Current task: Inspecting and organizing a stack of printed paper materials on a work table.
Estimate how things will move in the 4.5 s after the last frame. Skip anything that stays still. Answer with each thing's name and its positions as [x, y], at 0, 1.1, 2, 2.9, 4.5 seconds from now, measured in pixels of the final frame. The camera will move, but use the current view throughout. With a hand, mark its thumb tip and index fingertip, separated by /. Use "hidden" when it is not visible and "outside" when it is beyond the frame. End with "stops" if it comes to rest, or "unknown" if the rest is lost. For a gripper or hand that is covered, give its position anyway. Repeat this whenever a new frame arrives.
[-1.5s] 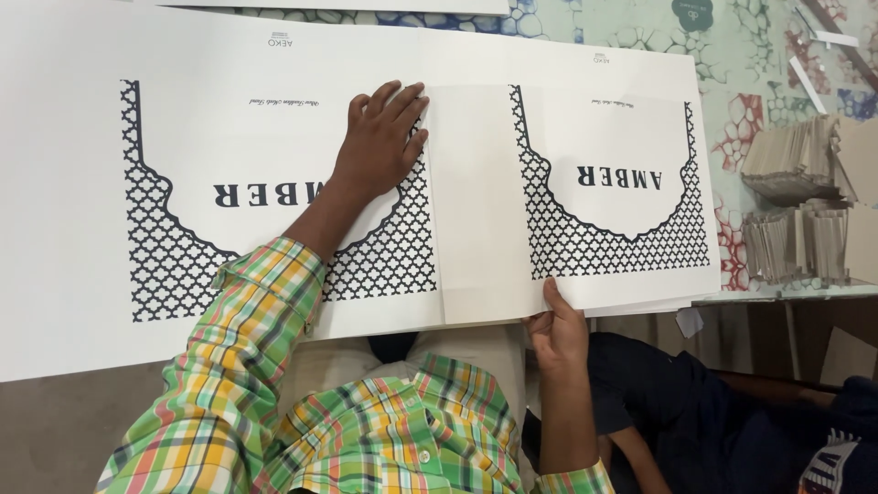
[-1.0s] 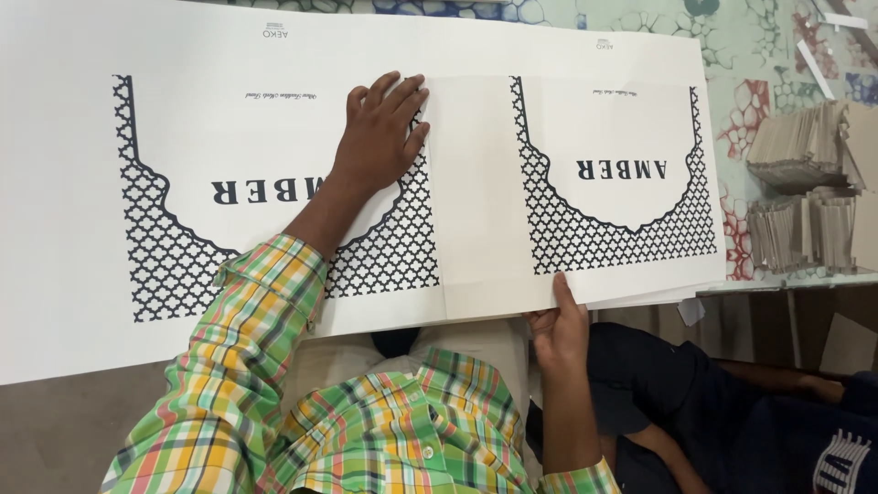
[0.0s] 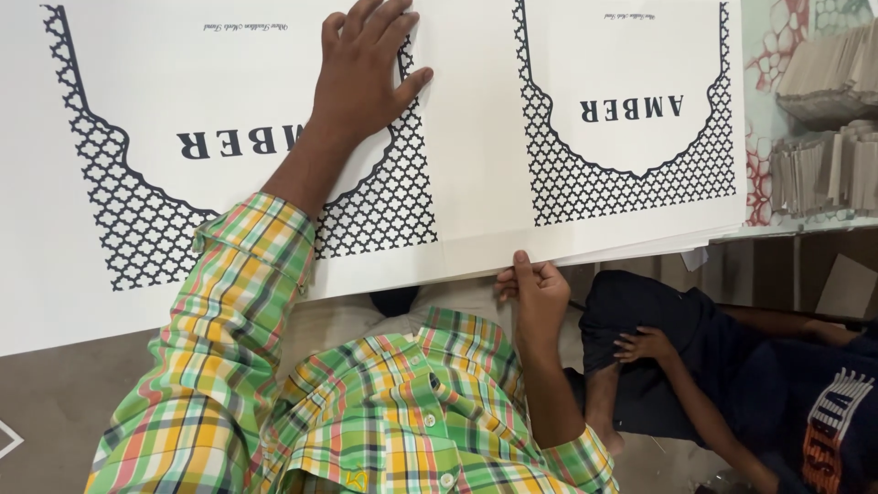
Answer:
left hand: [426, 75]/[410, 17] [420, 70]/[407, 6] [426, 23]/outside [422, 24]/outside [436, 293]/[405, 210]
right hand: [521, 254]/[513, 269] [511, 256]/[511, 276] [431, 270]/[441, 237] [428, 272]/[437, 239] [429, 275]/[438, 216]

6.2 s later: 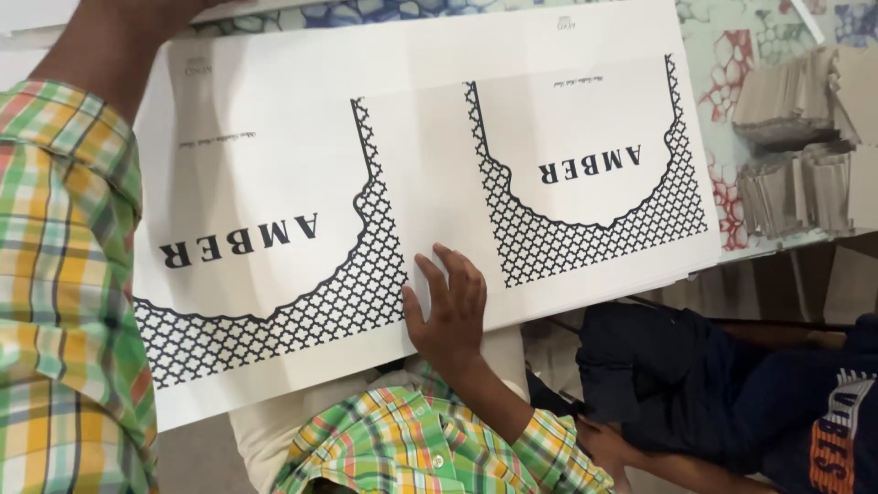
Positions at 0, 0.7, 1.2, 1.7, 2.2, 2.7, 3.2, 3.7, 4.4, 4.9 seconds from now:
white AMBER printed sheet: hidden hidden [170, 253] [169, 282] [165, 276] [160, 276] [192, 250] [179, 241] [184, 246] [181, 248]
right hand: [407, 291]/[420, 260] [412, 291]/[425, 263] [472, 269]/[445, 247] [416, 269]/[423, 235] [413, 272]/[420, 236] [406, 267]/[414, 233] [419, 262]/[427, 228] [424, 256]/[432, 223] stops

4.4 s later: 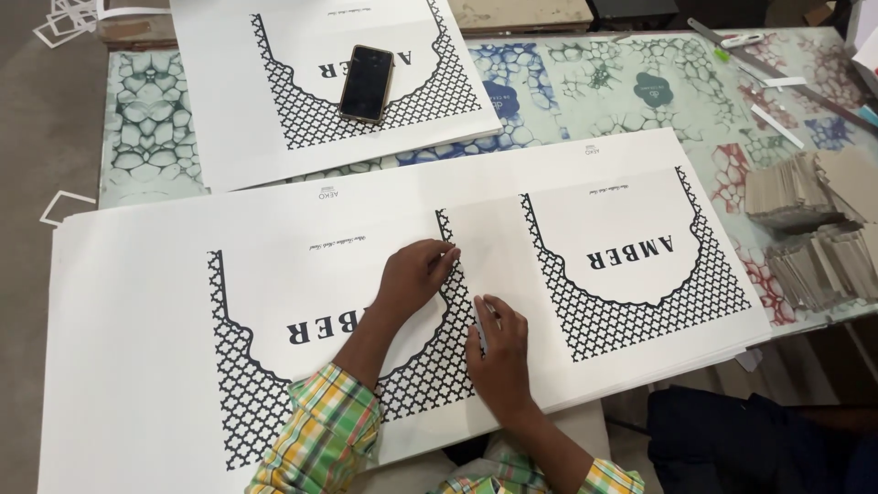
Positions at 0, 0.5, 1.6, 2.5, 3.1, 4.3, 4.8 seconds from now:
left hand: [456, 253]/[450, 252] [455, 254]/[450, 252] [445, 248]/[445, 241] [463, 300]/[460, 276] [462, 296]/[457, 275] [447, 304]/[446, 289] [432, 357]/[425, 324]
right hand: [473, 331]/[477, 299] [472, 333]/[475, 301] [475, 341]/[482, 310] [474, 344]/[481, 311] [472, 339]/[480, 307] [472, 343]/[478, 310] [466, 349]/[472, 308]

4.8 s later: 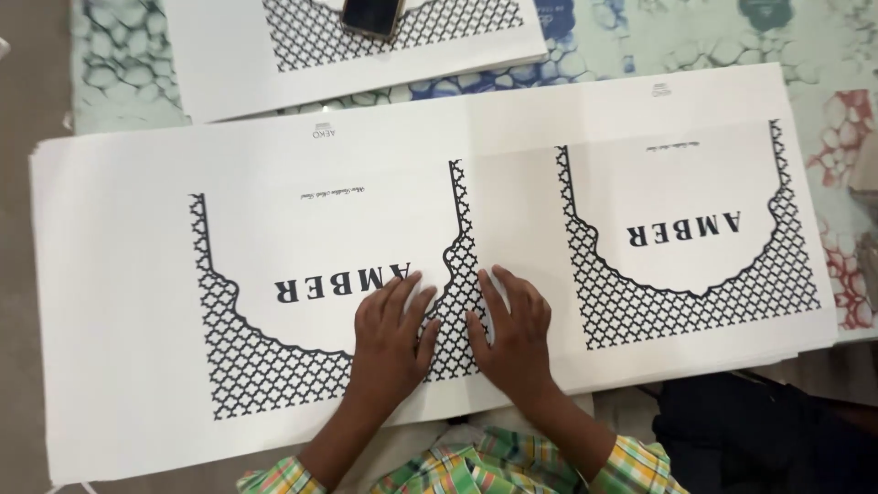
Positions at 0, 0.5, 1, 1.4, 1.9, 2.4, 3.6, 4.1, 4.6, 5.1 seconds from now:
left hand: [433, 322]/[429, 287] [441, 337]/[426, 292] [440, 329]/[421, 278] [437, 316]/[416, 265] [445, 305]/[428, 262] [442, 308]/[429, 266] [447, 312]/[433, 274] [448, 311]/[435, 272] [444, 303]/[433, 268] [445, 300]/[433, 265]
right hand: [472, 316]/[483, 273] [467, 322]/[479, 279] [461, 307]/[473, 257] [460, 300]/[473, 246] [471, 288]/[482, 239] [470, 298]/[482, 247] [478, 292]/[488, 253] [479, 290]/[488, 252] stops

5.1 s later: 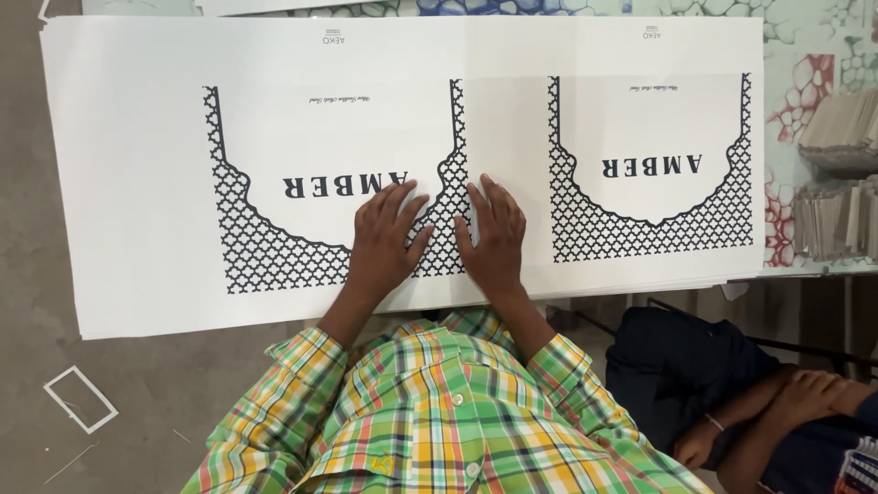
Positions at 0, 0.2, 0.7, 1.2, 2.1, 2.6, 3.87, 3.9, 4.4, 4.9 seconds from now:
white AMBER printed sheet: [277, 178] [277, 178] [269, 184] [270, 176] [267, 179] [267, 179] [258, 183] stops
left hand: [430, 227]/[424, 196] [432, 272]/[431, 265] [352, 307]/[369, 306] [341, 305]/[358, 314] [329, 306]/[346, 317] [411, 229]/[409, 226] [429, 93]/[422, 63] [429, 91]/[421, 63] [420, 76]/[410, 45] [425, 85]/[413, 57]
right hand: [458, 220]/[470, 185] [459, 221]/[469, 187] [453, 228]/[466, 193] [453, 224]/[466, 190] [449, 231]/[463, 195] [447, 228]/[460, 190] [476, 29]/outside [476, 2]/outside unknown

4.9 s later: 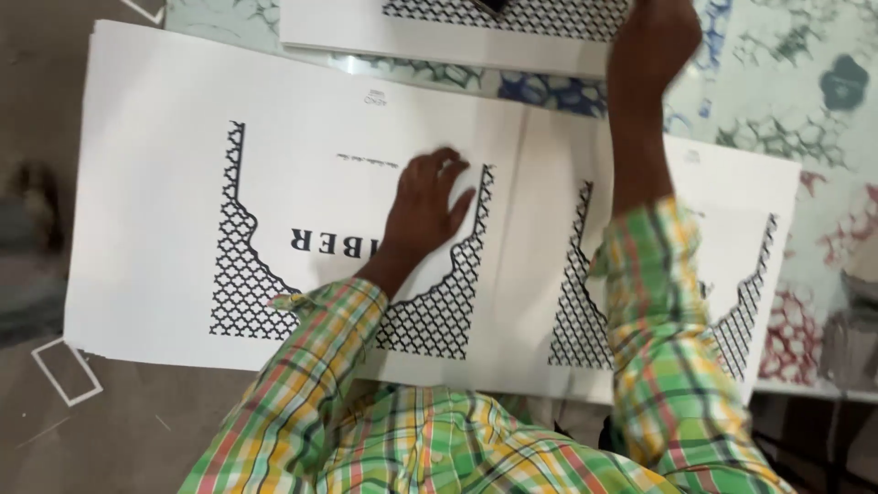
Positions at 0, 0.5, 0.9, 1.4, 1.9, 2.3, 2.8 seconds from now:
white AMBER printed sheet: hidden [847, 277] [717, 314] [611, 307] stops
left hand: [469, 193]/[463, 164] [475, 219]/[470, 191] [455, 240]/[474, 213] [456, 233]/[465, 199] [468, 242]/[477, 212] stops
right hand: outside [731, 385]/[741, 366] [629, 401]/[629, 381] [563, 403]/[567, 386] [561, 405]/[566, 389] [562, 408]/[564, 393] [565, 418]/[559, 411]

